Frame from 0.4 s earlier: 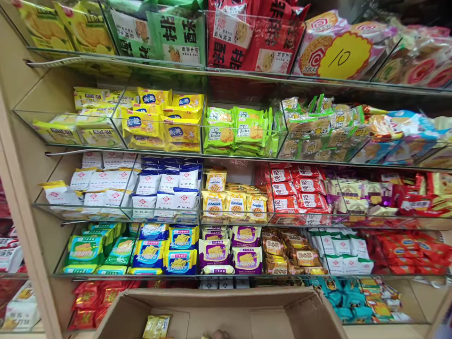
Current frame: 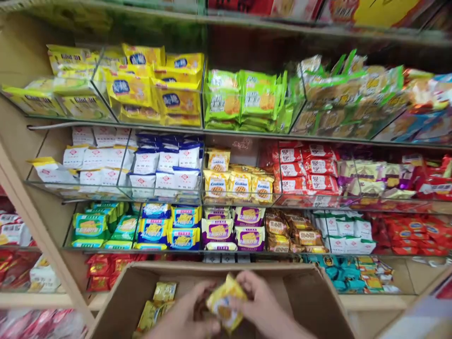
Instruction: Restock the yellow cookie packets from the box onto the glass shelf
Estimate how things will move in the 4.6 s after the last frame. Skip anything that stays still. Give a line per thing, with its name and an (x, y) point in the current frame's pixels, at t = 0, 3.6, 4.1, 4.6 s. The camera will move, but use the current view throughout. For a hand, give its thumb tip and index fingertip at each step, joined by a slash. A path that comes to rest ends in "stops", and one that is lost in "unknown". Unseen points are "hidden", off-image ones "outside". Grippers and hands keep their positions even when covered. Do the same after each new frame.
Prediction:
left hand: (220, 322)/(224, 290) (173, 247)/(178, 243) (172, 247)/(178, 245) (201, 283)/(207, 266)
right hand: (228, 304)/(232, 292) (201, 327)/(195, 318) unknown

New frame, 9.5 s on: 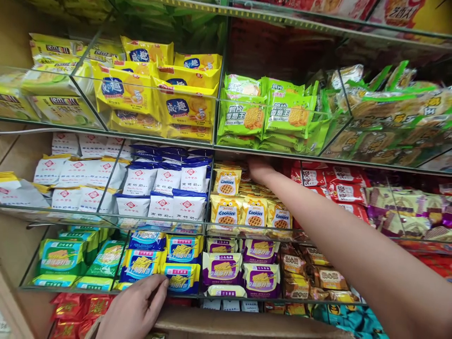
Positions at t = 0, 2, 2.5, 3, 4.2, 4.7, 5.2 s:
yellow cookie packet: hidden hidden hidden hidden outside outside (320, 263)
left hand: (165, 286)/(168, 285) (165, 284)/(167, 286) (164, 285)/(167, 286) (164, 284)/(167, 286) outside outside outside/(234, 304)
right hand: (248, 169)/(243, 161) (246, 176)/(250, 172) (250, 172)/(251, 174) (252, 178)/(255, 176) outside outside (331, 294)/(325, 255)

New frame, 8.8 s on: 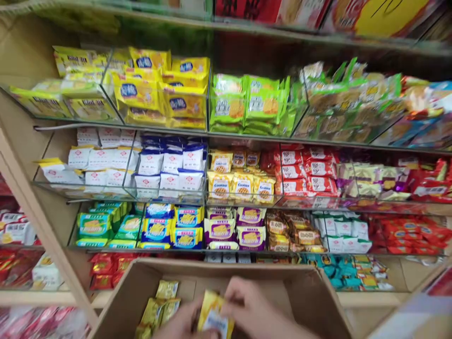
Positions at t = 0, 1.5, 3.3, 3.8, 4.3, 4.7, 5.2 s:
yellow cookie packet: (215, 317) hidden (253, 162) (253, 162) (253, 162) (253, 162) hidden
yellow cookie packet: hidden hidden hidden (236, 315) (229, 294) (234, 284) hidden
right hand: (216, 306)/(220, 310) (250, 152)/(251, 153) unknown

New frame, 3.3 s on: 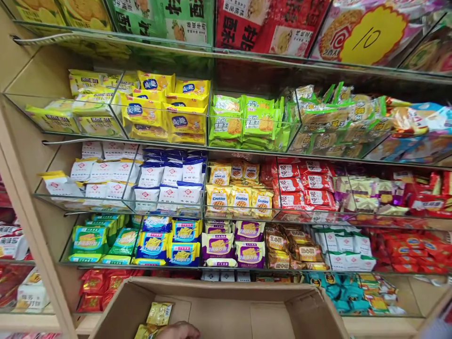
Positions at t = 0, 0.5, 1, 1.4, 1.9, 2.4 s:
yellow cookie packet: hidden outside (227, 319) (233, 308) hidden hidden

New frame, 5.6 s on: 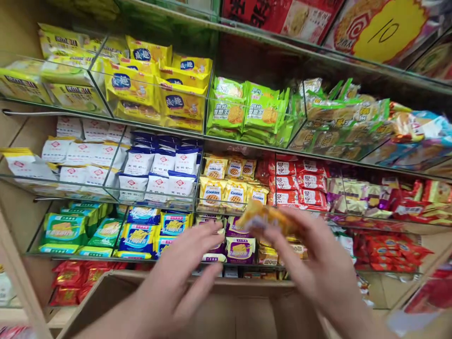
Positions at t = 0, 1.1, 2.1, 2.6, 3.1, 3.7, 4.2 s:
yellow cookie packet: (265, 219) hidden (249, 173) stops
yellow cookie packet: hidden hidden hidden hidden (189, 338) outside outside
left hand: (212, 265)/(224, 237) (226, 195)/(227, 180) (208, 294)/(219, 289) unknown
right hand: (272, 234)/(275, 211) (245, 163)/(245, 161) (199, 332)/(202, 328) unknown

